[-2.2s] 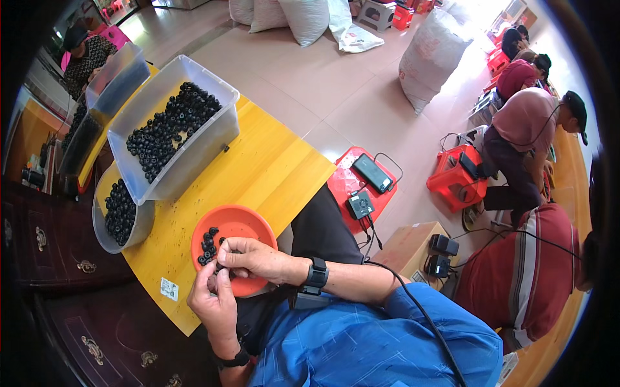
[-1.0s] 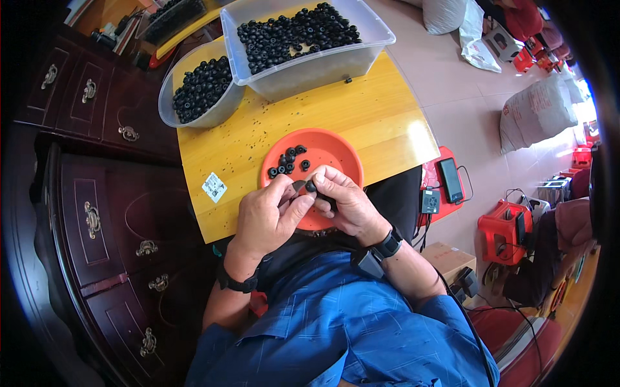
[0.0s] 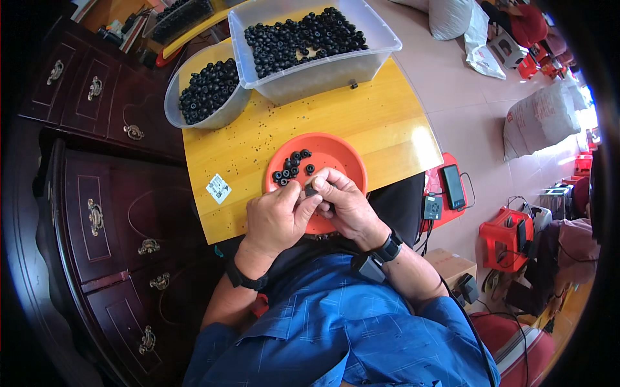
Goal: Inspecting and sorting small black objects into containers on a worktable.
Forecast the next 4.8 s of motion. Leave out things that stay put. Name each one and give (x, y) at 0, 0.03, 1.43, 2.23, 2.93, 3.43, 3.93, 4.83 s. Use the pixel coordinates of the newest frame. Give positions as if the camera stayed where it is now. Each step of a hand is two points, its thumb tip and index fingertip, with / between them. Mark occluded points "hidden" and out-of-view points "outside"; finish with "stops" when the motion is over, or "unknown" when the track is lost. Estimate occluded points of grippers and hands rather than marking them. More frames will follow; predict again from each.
small metal trimming knife: (303, 193) (303, 193) hidden (286, 199) (296, 203) stops
left hand: (319, 196)/(298, 198) (320, 197)/(298, 198) (317, 205)/(312, 192) (311, 199)/(312, 188) (315, 205)/(296, 204) (318, 206)/(295, 203) (316, 205)/(295, 205) (317, 201)/(291, 197)
right hand: (319, 178)/(315, 184) (319, 178)/(315, 184) (316, 181)/(292, 182) (318, 184)/(311, 192) (318, 188)/(312, 189) (316, 191)/(314, 193) (312, 189)/(311, 189) (314, 187)/(311, 188)

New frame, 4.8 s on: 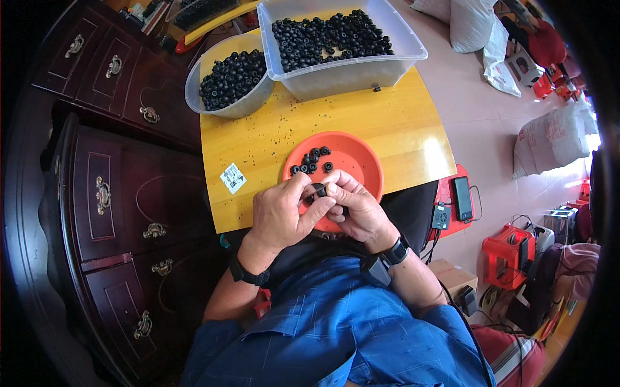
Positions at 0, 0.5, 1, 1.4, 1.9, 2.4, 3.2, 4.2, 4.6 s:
small black plastic cap: (322, 191) (326, 187) (299, 167) hidden hidden hidden hidden hidden hidden
small black plastic cap: hidden hidden hidden hidden (330, 197) (325, 191) (322, 182) (332, 189) (329, 191)
left hand: (334, 199)/(309, 192) (331, 196)/(314, 193) (297, 171)/(292, 159) (314, 185)/(308, 165) (333, 204)/(328, 194) (324, 196)/(319, 190) (320, 186)/(317, 183) (329, 192)/(316, 190) (340, 201)/(315, 194)
right hand: (333, 185)/(329, 185) (336, 180)/(332, 183) (334, 177)/(325, 179) (346, 168)/(327, 167) (342, 171)/(321, 168) (332, 182)/(324, 184) (335, 177)/(329, 177) (342, 178)/(337, 185) (338, 181)/(336, 184)

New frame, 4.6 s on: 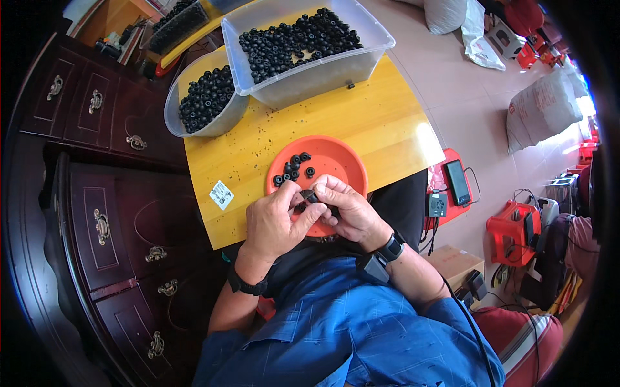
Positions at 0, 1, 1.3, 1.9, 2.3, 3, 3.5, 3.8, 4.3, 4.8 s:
small metal trimming knife: (301, 198) hidden hidden hidden hidden (289, 203) (296, 200) (303, 205) (303, 205) hidden
small black plastic cap: (312, 196) (306, 195) (210, 124) hidden hidden hidden hidden hidden hidden hidden
small black plastic cap: hidden hidden (327, 195) (319, 196) (330, 196) (313, 199) (316, 198) (314, 202) stops
left hand: (324, 205)/(299, 201) (309, 200)/(305, 186) (222, 131)/(206, 119) (320, 202)/(313, 194) (330, 200)/(323, 195) (311, 201)/(310, 195) (314, 205)/(300, 201) (326, 211)/(301, 204) (325, 209)/(301, 203) (323, 207)/(300, 209)
right hand: (320, 185)/(318, 189) (317, 184)/(312, 186) (328, 179)/(311, 176) (320, 181)/(298, 181) (332, 178)/(308, 176) (323, 193)/(318, 191) (325, 192)/(325, 192) stops

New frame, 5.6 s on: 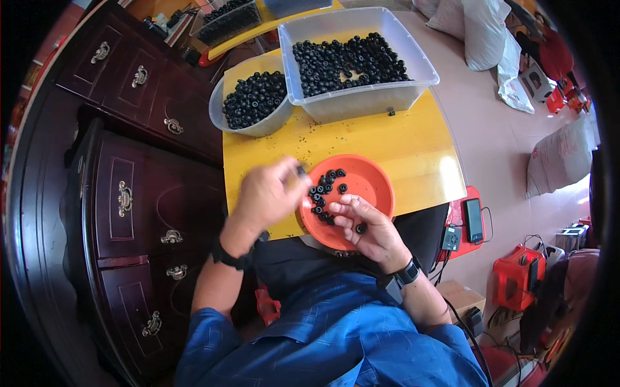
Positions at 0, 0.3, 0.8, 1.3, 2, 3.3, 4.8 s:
small black plastic cap: (360, 228) (362, 221) (356, 223) (342, 208) (347, 202) (344, 207) (346, 209)
left hand: (305, 179)/(298, 170) (306, 174)/(296, 157) (358, 228)/(356, 217) (341, 214)/(339, 205) (350, 213)/(328, 209) (357, 216)/(332, 211) (345, 215)/(347, 203)
right hand: (358, 201)/(346, 198) (367, 190)/(349, 189) (361, 194)/(342, 192) (352, 200)/(348, 198) (358, 197)/(353, 196) (357, 203)/(352, 201) (355, 203)/(352, 199)

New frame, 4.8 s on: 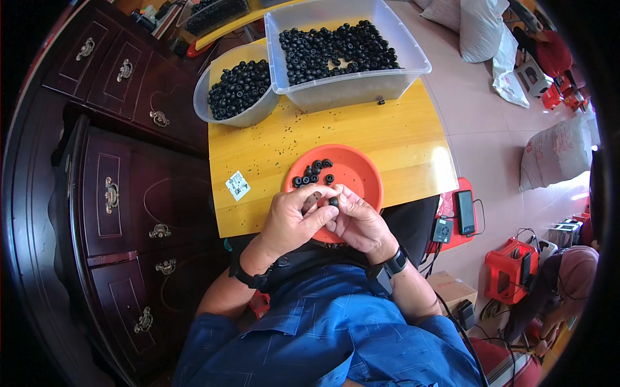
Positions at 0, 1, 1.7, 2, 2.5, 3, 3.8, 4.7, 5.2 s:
small metal trimming knife: (310, 204) hidden (284, 203) (276, 203) (276, 202) (277, 205) (260, 207) (300, 211) (304, 208)
small black plastic cap: (333, 201) (219, 96) hidden hidden hidden hidden hidden hidden hidden
handful of small black plastic caps: hidden (313, 173) (307, 176) (324, 194) hidden hidden (341, 199) (337, 216) (343, 223)
small black plastic cap: hidden hidden hidden hidden hidden hidden (334, 188) (320, 202) (327, 203)
left hand: (332, 208)/(334, 195) (239, 107)/(221, 92) (295, 205)/(286, 198) (289, 203)/(286, 203) (287, 203)/(284, 204) (290, 204)/(286, 204) (278, 209)/(269, 199) (322, 207)/(319, 199) (325, 207)/(317, 207)
right hand: (343, 195)/(339, 191) (324, 182)/(322, 164) (310, 184)/(304, 164) (324, 210)/(323, 198) (318, 234)/(329, 222) (315, 224)/(330, 216) (343, 177)/(329, 177) (336, 188)/(319, 200) (335, 195)/(328, 199)

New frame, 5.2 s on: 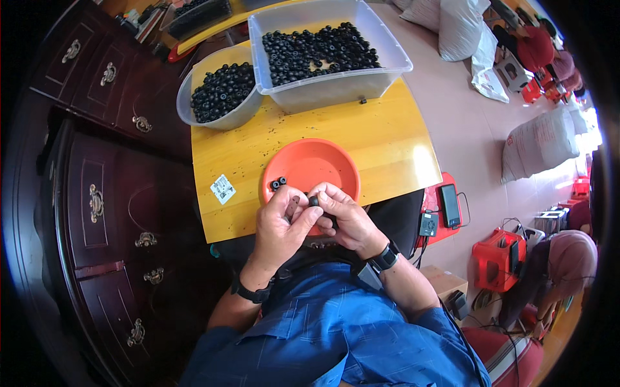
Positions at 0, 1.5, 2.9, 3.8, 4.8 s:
small metal trimming knife: (292, 208) (309, 202) (296, 200) hidden hidden
small black plastic cap: (314, 201) (317, 201) (308, 196) (296, 229) (313, 211)
left hand: (312, 206)/(304, 206) (328, 208)/(304, 205) (315, 202)/(307, 192) (291, 245)/(288, 229) (315, 220)/(309, 205)
right hand: (322, 193)/(315, 198) (327, 193)/(321, 199) (325, 187)/(318, 195) (298, 222)/(293, 224) (320, 202)/(308, 214)

